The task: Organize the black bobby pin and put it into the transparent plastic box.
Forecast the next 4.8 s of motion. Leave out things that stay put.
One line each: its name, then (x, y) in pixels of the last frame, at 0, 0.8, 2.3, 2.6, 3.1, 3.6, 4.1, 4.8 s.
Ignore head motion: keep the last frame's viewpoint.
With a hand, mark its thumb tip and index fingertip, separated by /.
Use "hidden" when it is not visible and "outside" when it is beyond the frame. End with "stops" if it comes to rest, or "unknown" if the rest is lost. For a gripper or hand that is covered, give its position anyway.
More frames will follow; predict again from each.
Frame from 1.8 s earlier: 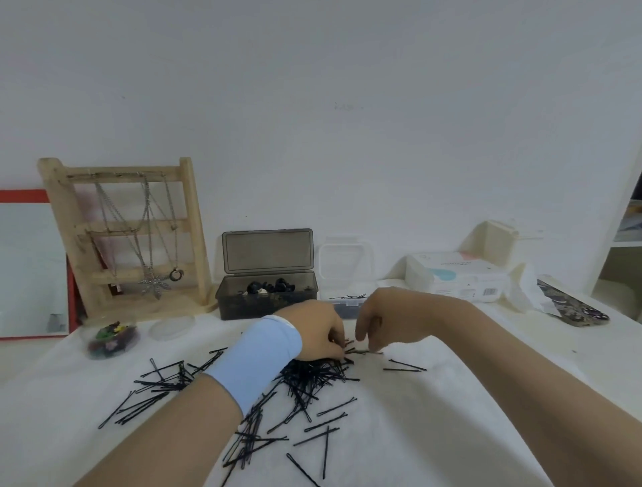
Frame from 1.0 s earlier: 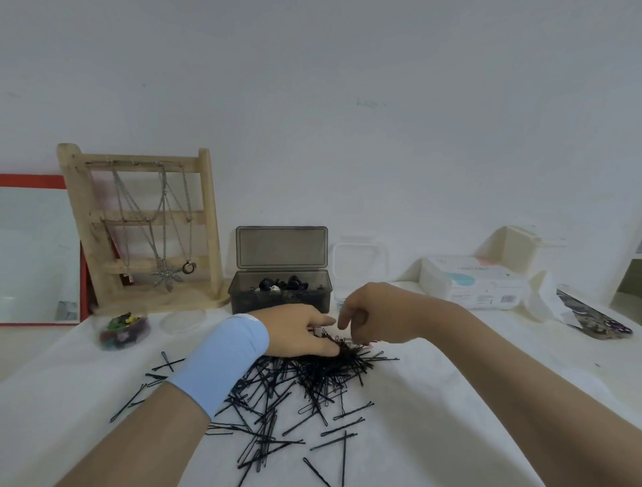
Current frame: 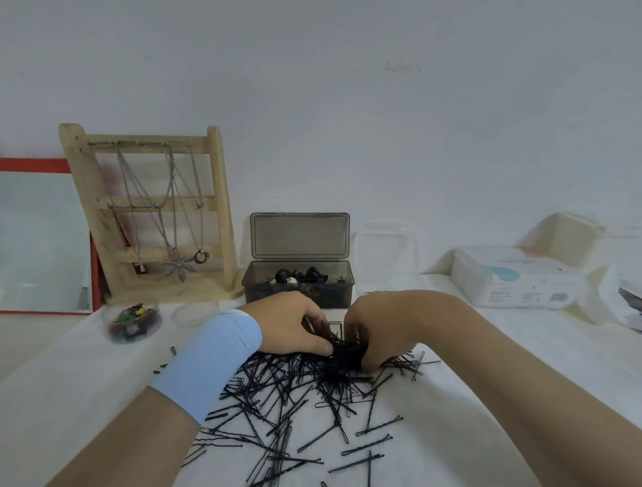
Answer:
pile of loose black bobby pins: (306, 384) (329, 362) stops
bunch of black bobby pins: (346, 353) (350, 305) (377, 272) (374, 261) (402, 218) (391, 226) (384, 278) (385, 293)
left hand: (335, 346)/(329, 338) (342, 285)/(339, 283) (362, 241)/(380, 232) (366, 245)/(376, 216) (363, 231)/(388, 263) (362, 222)/(393, 259) (360, 258)/(365, 249) (371, 293)/(379, 282)
right hand: (358, 367)/(353, 348) (356, 320)/(342, 335) (358, 259)/(361, 262) (361, 260)/(363, 262) (393, 216)/(396, 207) (380, 228)/(377, 222) (387, 283)/(368, 262) (401, 285)/(384, 293)

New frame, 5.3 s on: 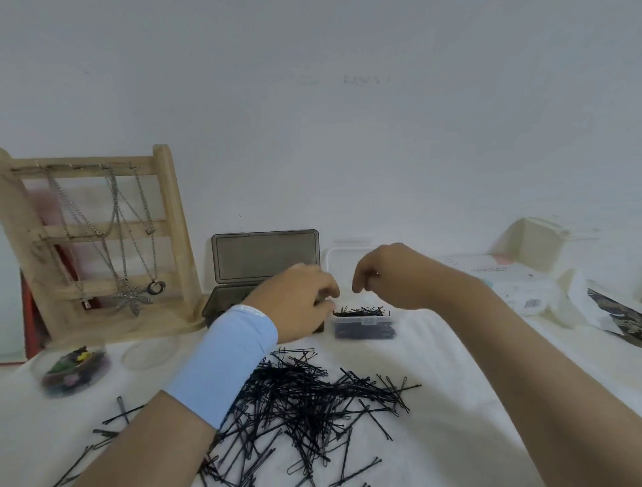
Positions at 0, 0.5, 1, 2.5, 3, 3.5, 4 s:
pile of loose black bobby pins: (303, 402) (303, 402) (284, 415) stops
bunch of black bobby pins: hidden hidden hidden (305, 347) (318, 347) (317, 332) (326, 328)
left hand: (335, 298)/(342, 294) (318, 380)/(318, 365) (309, 396)/(312, 333) (270, 364)/(275, 349) (284, 330)/(265, 351) (292, 293)/(291, 282) (297, 285)/(318, 268)
right hand: (375, 276)/(353, 293) (373, 408)/(378, 389) (296, 384)/(324, 351) (315, 346)/(318, 361) (299, 338)/(297, 360) (293, 322)/(287, 339) (297, 314)/(292, 327)

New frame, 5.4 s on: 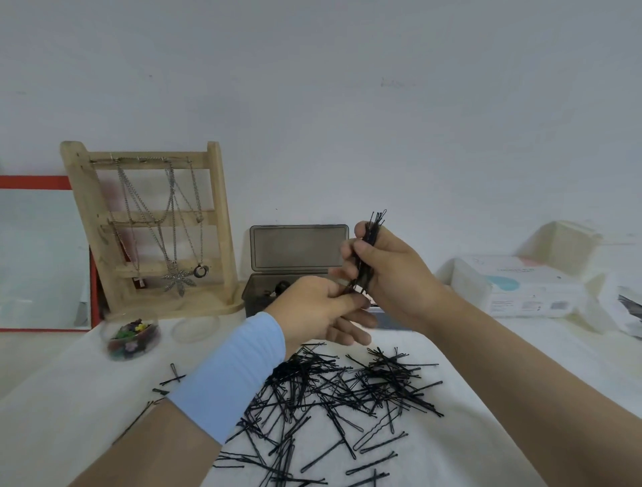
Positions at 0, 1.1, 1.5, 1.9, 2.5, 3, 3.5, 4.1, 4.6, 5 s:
pile of loose black bobby pins: (319, 387) (319, 387) (319, 387) (319, 387) (319, 387) (319, 387) (319, 387) (285, 430) (312, 420) (312, 420)
bunch of black bobby pins: (367, 251) (364, 247) (369, 271) (380, 300) (392, 302) (386, 303) (386, 303) hidden hidden hidden
left hand: (365, 295)/(369, 306) (317, 248)/(364, 267) (361, 231)/(369, 224) (362, 265)/(378, 260) (375, 296)/(382, 294) (362, 295)/(363, 290) (325, 343)/(330, 335) (380, 401)/(362, 354) (386, 406)/(379, 371) (379, 409)/(365, 369)
right hand: (352, 245)/(351, 237) (351, 246)/(345, 248) (363, 273)/(356, 273) (385, 303)/(372, 287) (410, 287)/(379, 290) (400, 282)/(381, 297) (399, 411)/(386, 359) (386, 405)/(371, 379) (395, 401)/(371, 375) (384, 391)/(372, 386)

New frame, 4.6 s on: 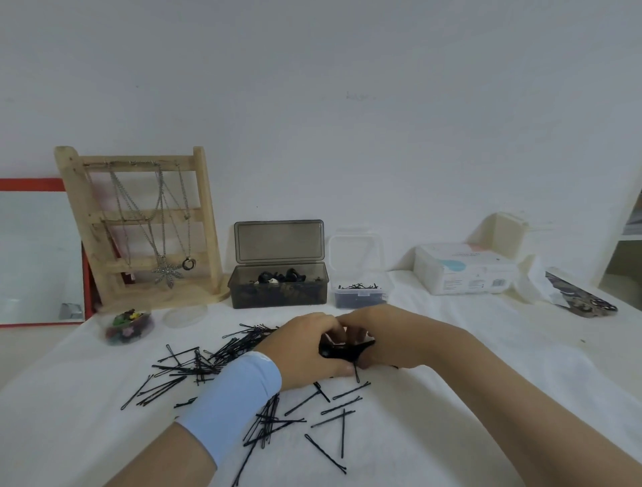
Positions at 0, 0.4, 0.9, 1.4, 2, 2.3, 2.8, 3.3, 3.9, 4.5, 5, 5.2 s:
bunch of black bobby pins: (343, 347) (340, 351) (345, 310) (367, 308) (356, 312) (363, 302) (353, 329) (352, 319) (353, 320) (358, 255) (352, 255) (364, 230)
left hand: (353, 364)/(348, 338) (348, 367)/(336, 337) (331, 316)/(333, 303) (322, 302)/(329, 311) (321, 297)/(332, 260) (333, 308)/(340, 314) (356, 310)/(366, 304) (332, 288)/(340, 268) (345, 285)/(363, 269) (314, 268)/(345, 296) (316, 256)/(341, 279) (316, 255)/(324, 264)
right hand: (360, 360)/(341, 342) (352, 354)/(343, 353) (355, 320)/(343, 327) (359, 314)/(359, 314) (340, 308)/(341, 324) (347, 301)/(350, 315) (342, 327)/(346, 333) (332, 298)/(347, 321) (328, 313)/(336, 321) (349, 259)/(349, 247) (344, 261)/(342, 252) (361, 241)/(354, 232)

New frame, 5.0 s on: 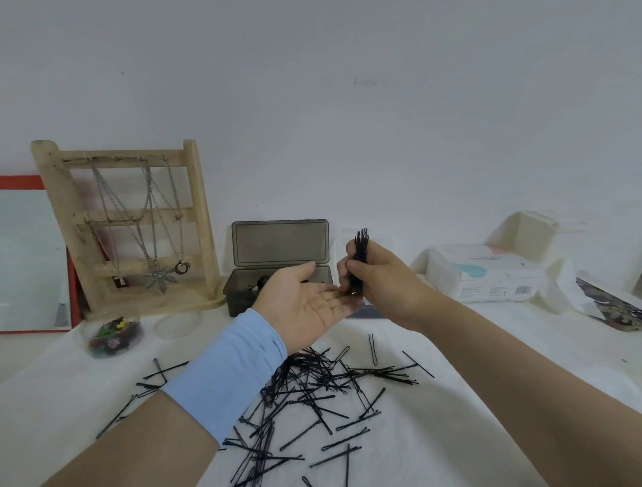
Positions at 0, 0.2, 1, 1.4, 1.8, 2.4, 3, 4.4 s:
pile of loose black bobby pins: (301, 387) (301, 387) (301, 387) (295, 397) (273, 357) (278, 371) (248, 385) (314, 380)
bunch of black bobby pins: (359, 261) (373, 233) (365, 293) stops
left hand: (319, 262)/(347, 287) (319, 260)/(328, 270) (353, 293)/(359, 280) (362, 356)/(367, 325) (348, 483)/(353, 350) outside/(286, 440) (222, 450)/(230, 343) (219, 405)/(209, 346)
right hand: (350, 267)/(348, 257) (369, 244)/(361, 234) (397, 266)/(365, 270) (400, 400)/(413, 367) (378, 342)/(367, 344) outside/(344, 446) (260, 420)/(251, 355) (241, 388)/(234, 348)

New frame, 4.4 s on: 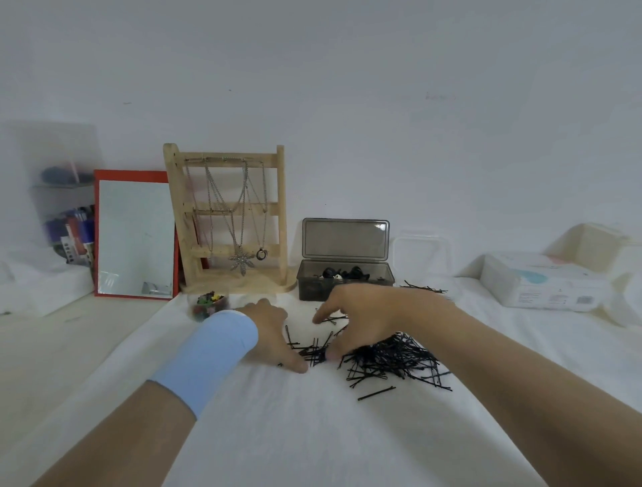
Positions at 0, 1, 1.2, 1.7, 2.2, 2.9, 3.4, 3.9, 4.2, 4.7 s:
pile of loose black bobby pins: (381, 357) (391, 357) (388, 358) (398, 354) (402, 355) (397, 350) stops
bunch of black bobby pins: hidden hidden hidden hidden (397, 333) (384, 312) (386, 293) (389, 287) (412, 269) (408, 262)
left hand: (303, 367)/(287, 321) (338, 349)/(332, 328) (330, 367)/(321, 325) (347, 338)/(361, 326) (382, 348)/(382, 330) (381, 300)/(374, 312) (376, 301)/(371, 301) (374, 281)/(374, 287) (368, 269)/(366, 277) (392, 277)/(397, 291)
right hand: (326, 353)/(314, 322) (370, 357)/(365, 337) (349, 343)/(360, 299) (394, 346)/(373, 299) (415, 336)/(388, 321) (383, 333)/(381, 314) (386, 299)/(385, 310) (386, 301)/(377, 304) (399, 266)/(392, 269) (389, 258)/(382, 268)

